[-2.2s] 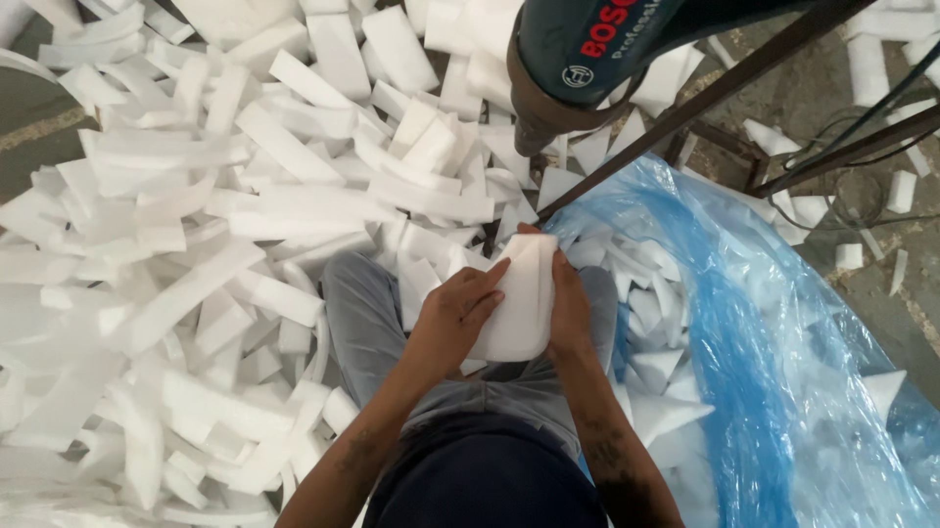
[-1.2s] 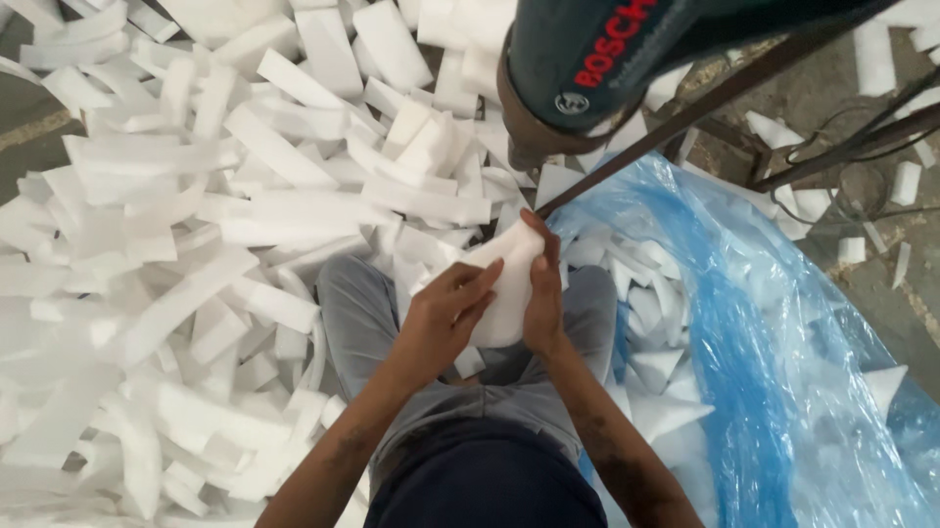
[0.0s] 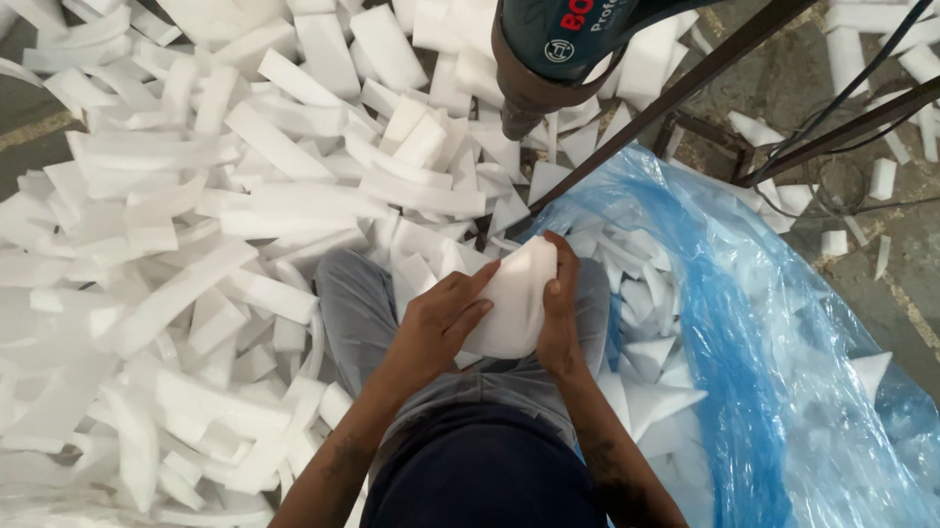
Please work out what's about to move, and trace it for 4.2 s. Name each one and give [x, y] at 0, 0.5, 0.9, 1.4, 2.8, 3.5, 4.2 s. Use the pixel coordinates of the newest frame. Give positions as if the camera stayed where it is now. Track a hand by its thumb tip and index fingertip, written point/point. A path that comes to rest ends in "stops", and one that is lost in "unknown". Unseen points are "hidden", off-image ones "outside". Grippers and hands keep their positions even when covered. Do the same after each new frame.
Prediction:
folded white foam corner piece: [514, 301] [516, 296] [513, 301] [507, 298] [498, 281] hidden hidden
long white foam strip: [455, 313] [455, 313] [455, 313] [455, 313] [455, 313] [455, 313] [437, 306]
left hand: [489, 305]/[496, 261] [497, 296]/[506, 257] [496, 296]/[507, 261] [491, 293]/[502, 261] [483, 275]/[484, 237] [383, 282]/[376, 278] [450, 276]/[419, 276]
right hand: [542, 281]/[551, 230] [551, 279]/[552, 230] [552, 279]/[545, 234] [545, 266]/[532, 231] [510, 259]/[512, 217] [850, 352]/[866, 351] [445, 284]/[463, 248]

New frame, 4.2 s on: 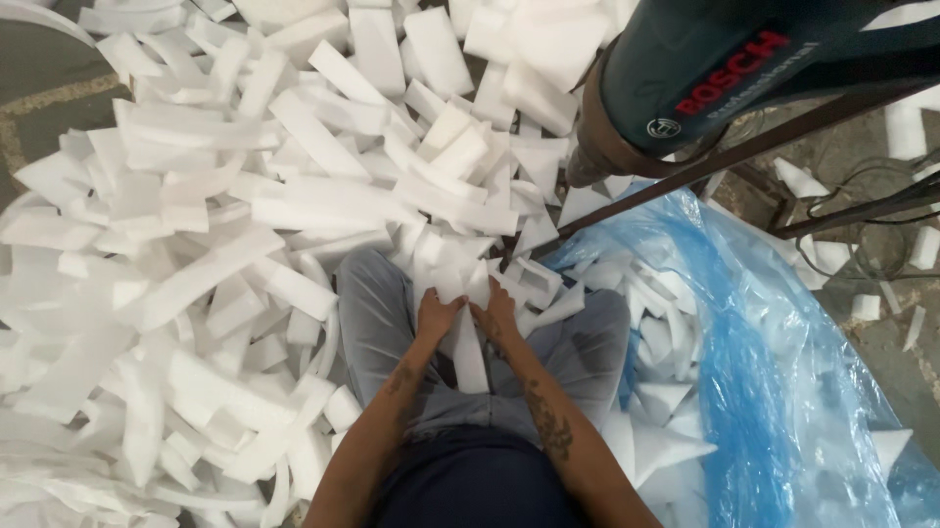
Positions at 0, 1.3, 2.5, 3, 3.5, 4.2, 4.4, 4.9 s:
long white foam strip: [468, 340] [527, 441] [538, 329] [563, 332] [422, 336] [401, 381] [450, 390] [474, 399]
white foam triangle: [479, 285] [526, 340] [534, 302] [525, 285] [446, 359] [476, 373] [500, 395] [502, 409]
white foam triangle: hidden hidden hidden hidden hidden [555, 309] [524, 322] [525, 333]
left hand: [470, 289]/[438, 284] [492, 286]/[517, 261] [494, 268]/[513, 207] [438, 246]/[450, 240] [407, 278]/[428, 284] [451, 281]/[467, 263] [484, 286]/[495, 261] [498, 298]/[507, 263]
right hand: [464, 297]/[487, 263] [515, 361]/[543, 294] [518, 323]/[553, 254] [533, 321]/[556, 271] [497, 331]/[522, 295] [570, 329]/[572, 279] [550, 352]/[552, 292] [546, 360]/[551, 298]

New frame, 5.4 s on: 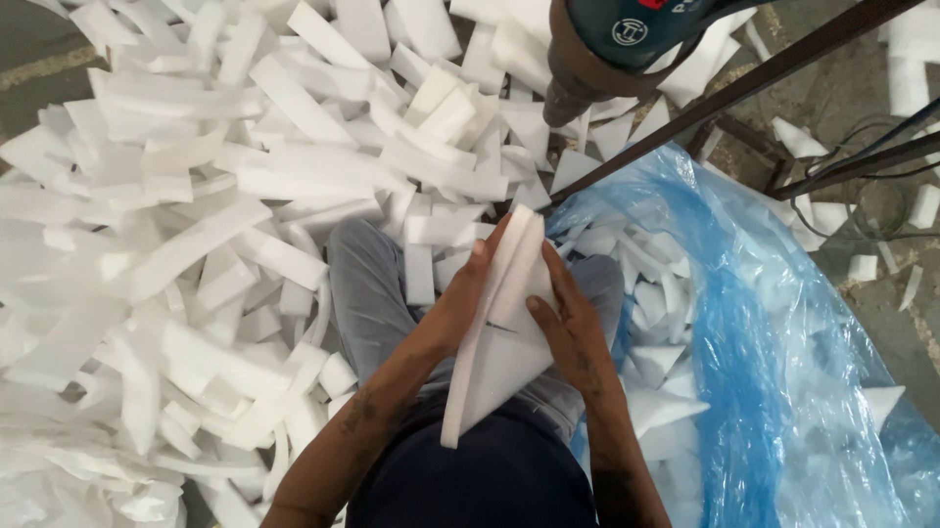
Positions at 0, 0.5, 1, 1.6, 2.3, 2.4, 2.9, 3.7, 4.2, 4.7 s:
long white foam strip: [474, 323] [481, 244] [465, 293] [465, 247] [536, 289] [539, 296] [552, 313] [545, 314] [541, 253] [534, 213]
white foam triangle: [505, 367] [511, 288] [495, 306] [499, 270] [549, 250] [552, 252] [536, 281] [528, 287] [515, 236] [511, 197]
white foam triangle: [523, 282] [531, 196] [532, 233] [481, 206] [481, 255] [486, 261] hidden hidden hidden hidden
left hand: [478, 241]/[512, 214] [454, 136]/[526, 128] [493, 218]/[513, 158] [451, 222]/[435, 207] [463, 264]/[446, 227] [471, 272]/[470, 239] [515, 308]/[529, 259] [514, 286]/[527, 255] [505, 215]/[513, 188] [502, 173]/[511, 138]
right hand: [529, 300]/[547, 247] [541, 214]/[565, 163] [529, 263]/[556, 204] [574, 271]/[602, 239] [584, 276]/[634, 241] [593, 274]/[632, 237] [572, 260]/[583, 219] [576, 260]/[555, 231] [573, 186]/[541, 161] [570, 144]/[562, 113]

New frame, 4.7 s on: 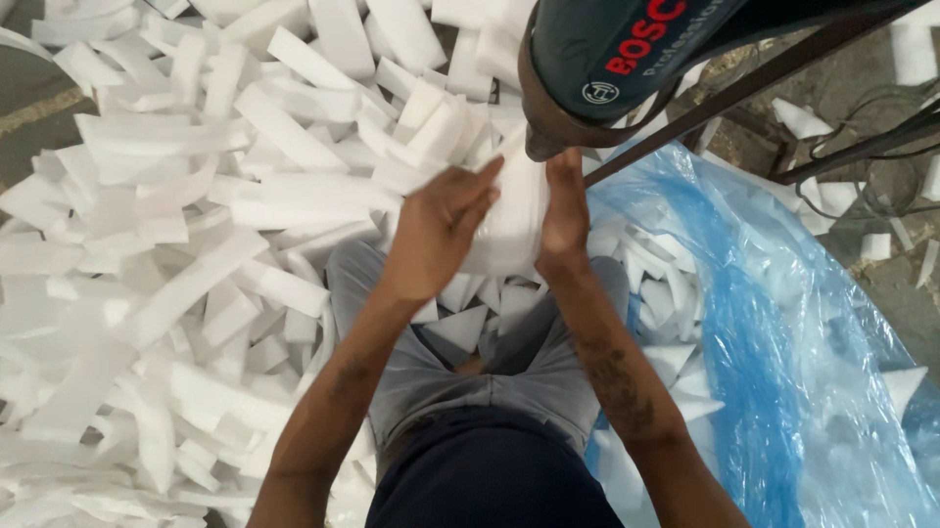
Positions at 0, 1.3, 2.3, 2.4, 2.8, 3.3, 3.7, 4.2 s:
long white foam strip: [529, 235] [536, 356] [543, 344] [541, 344] [536, 337] [540, 301] [533, 226] [525, 305]
white foam triangle: [504, 220] [489, 360] [521, 318] [521, 319] [518, 314] [513, 280] [502, 202] [514, 283]
left hand: [492, 200]/[498, 163] [483, 315]/[488, 297] [510, 331]/[527, 284] [512, 331]/[529, 285] [507, 319]/[520, 277] [500, 268]/[510, 231] [493, 181]/[501, 139] [507, 283]/[517, 243]
right hand: [560, 160]/[550, 127] [549, 287]/[531, 249] [569, 293]/[566, 245] [567, 291]/[562, 245] [564, 282]/[551, 243] [567, 227]/[538, 199] [528, 166]/[531, 130] [557, 243]/[543, 201]

